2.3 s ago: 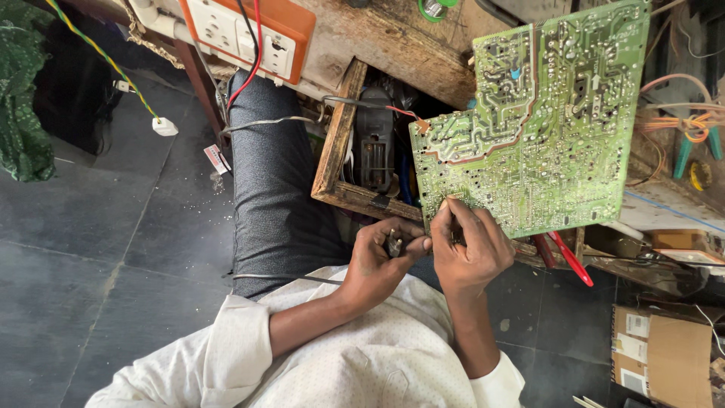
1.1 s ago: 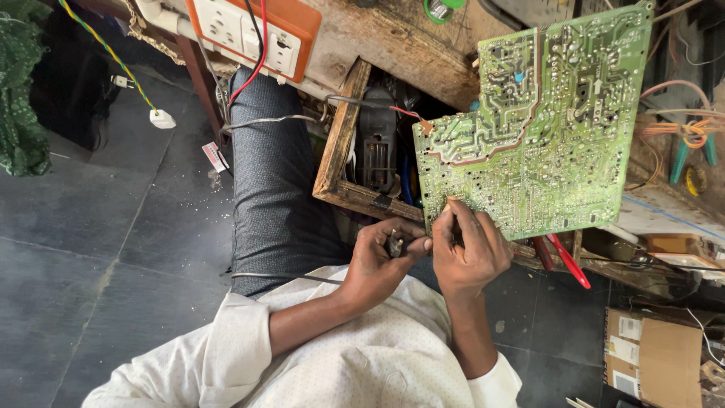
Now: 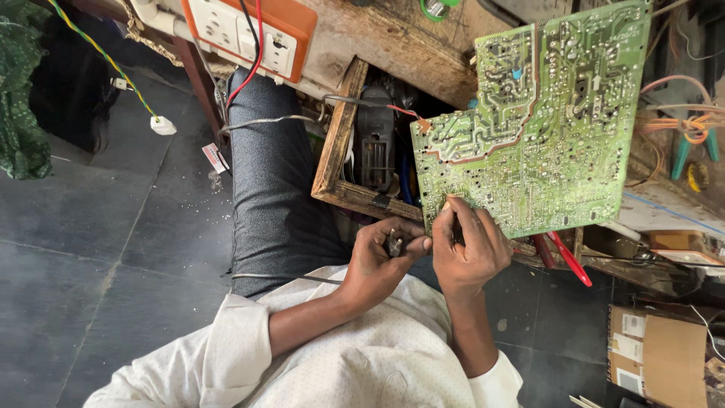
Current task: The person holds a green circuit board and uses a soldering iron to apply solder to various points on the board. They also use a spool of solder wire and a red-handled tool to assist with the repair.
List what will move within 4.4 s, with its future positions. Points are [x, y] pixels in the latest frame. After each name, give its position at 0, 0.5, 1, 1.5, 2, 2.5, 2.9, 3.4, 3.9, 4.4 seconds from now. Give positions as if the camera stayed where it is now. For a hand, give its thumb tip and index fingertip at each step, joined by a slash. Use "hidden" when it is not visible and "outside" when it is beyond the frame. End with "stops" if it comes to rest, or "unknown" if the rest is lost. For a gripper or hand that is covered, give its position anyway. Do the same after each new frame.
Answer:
green circuit board: [539, 134] [539, 140] [530, 152] [526, 151] [545, 160] [548, 157] [550, 151] [554, 156] [551, 155] [548, 159]
red toothbrush: [570, 258] [570, 258] [570, 258] [570, 258] [562, 245] [519, 267] [486, 240] [486, 238] [476, 232] [624, 245]
small dark metal tool: [394, 243] [393, 242] [405, 242] [412, 247] stops
left hand: [429, 242]/[428, 239] [426, 242]/[424, 240] [441, 243]/[436, 242] [446, 247]/[440, 245] stops
right hand: [450, 204]/[453, 195] [456, 203]/[458, 195] outside outside [570, 260]/[579, 264] [533, 284]/[542, 279] [490, 257]/[503, 250] [491, 247]/[498, 244] [489, 254]/[497, 252] [607, 275]/[605, 273]

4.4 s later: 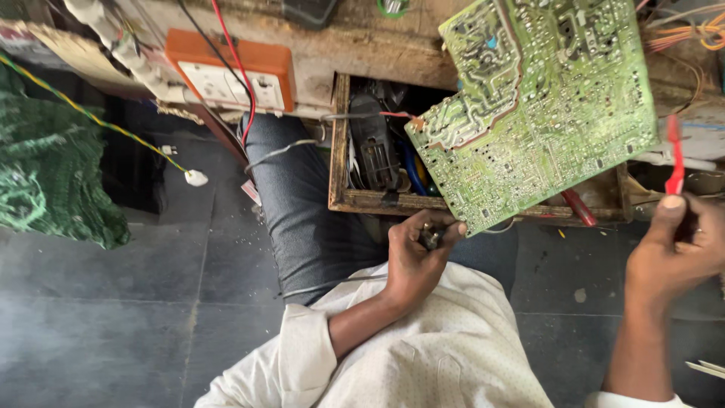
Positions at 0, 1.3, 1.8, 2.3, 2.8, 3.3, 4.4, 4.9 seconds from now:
red toothbrush: [676, 176] [635, 208] stops
small dark metal tool: [431, 237] [372, 172] [363, 123] [368, 146] hidden hidden hidden hidden
black oblong plastic device: [374, 142] [374, 142] [394, 124] [401, 98] stops
left hand: [462, 227]/[458, 227] [385, 172]/[394, 152] [381, 124]/[391, 104] [367, 154]/[387, 119] [370, 153]/[385, 145] [366, 156]/[398, 113] [370, 164]/[372, 145] [394, 184]/[409, 153]
right hand: [664, 213]/[664, 212] [419, 254]/[424, 216] [382, 216]/[405, 161] [389, 207]/[418, 150] [523, 265]/[520, 247] outside outside unknown

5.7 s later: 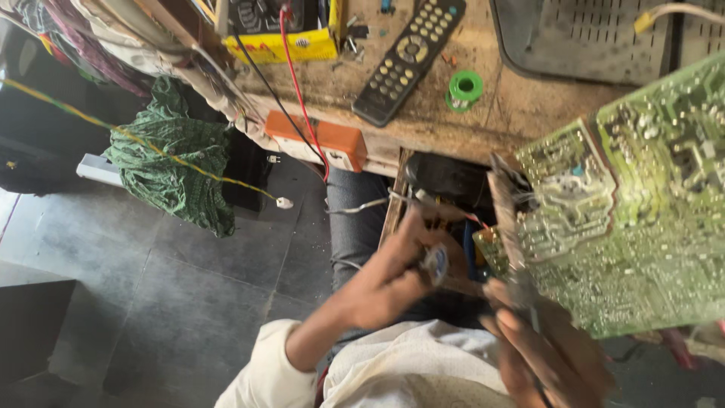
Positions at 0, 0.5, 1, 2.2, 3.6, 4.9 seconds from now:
soldering iron: [519, 278] [533, 234] [575, 283] [530, 289] [539, 255] outside
small white spool: [437, 263] [476, 250] [493, 242] [498, 236] [497, 244] outside
left hand: [433, 283]/[457, 215] [471, 270]/[494, 224] [508, 243]/[509, 251] [526, 239]/[528, 244] [511, 253]/[509, 236] outside
right hand: [499, 326]/[504, 311] [513, 293]/[511, 271] [556, 314]/[561, 299] [514, 317]/[528, 301] [518, 296]/[532, 275] outside

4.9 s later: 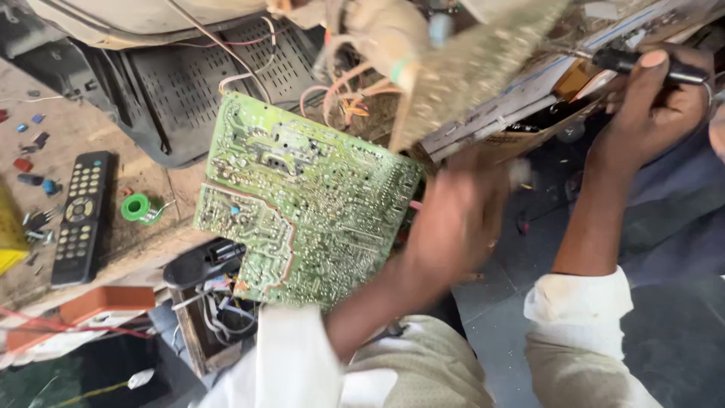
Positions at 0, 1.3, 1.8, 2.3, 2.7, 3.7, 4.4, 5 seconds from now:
soldering iron: [612, 59] [598, 61] [620, 60] [642, 60] [661, 60] [574, 187] [446, 345] [415, 350]
small white spool: [518, 173] [500, 37] [497, 48] [511, 32] [550, 71] [311, 322] [331, 323] [332, 317]
left hand: [493, 192]/[497, 183] [498, 36]/[491, 35] [500, 42]/[490, 34] [514, 20]/[503, 15] [543, 59]/[539, 45] [311, 328]/[303, 321] [330, 322]/[325, 319] [332, 316]/[329, 317]
right hand: [655, 66]/[640, 79] [627, 51]/[609, 73] [620, 44]/[620, 50] [629, 23]/[623, 49] [715, 58]/[671, 75] [595, 198]/[580, 209] [456, 362]/[462, 336] [426, 367]/[430, 344]

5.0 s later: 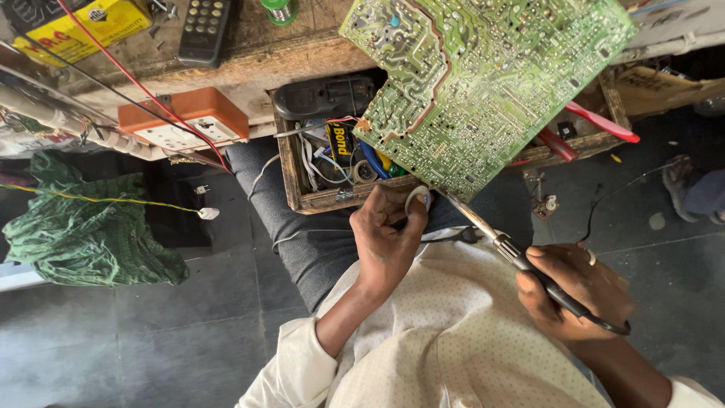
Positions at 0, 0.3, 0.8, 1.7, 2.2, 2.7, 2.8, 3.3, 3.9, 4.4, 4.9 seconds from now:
soldering iron: [512, 252] [509, 251] [502, 245] [499, 234] [513, 221] [516, 233] [517, 232] [504, 238] [510, 237] [510, 236] [509, 242]
right hand: [519, 271]/[536, 248] [516, 268]/[534, 245] [509, 259]/[525, 240] [503, 251]/[518, 224] [522, 236]/[545, 211] [522, 243]/[546, 226] [525, 242]/[543, 224] [508, 252]/[530, 234] [514, 250]/[536, 227] [512, 257]/[533, 227] [507, 261]/[533, 231]

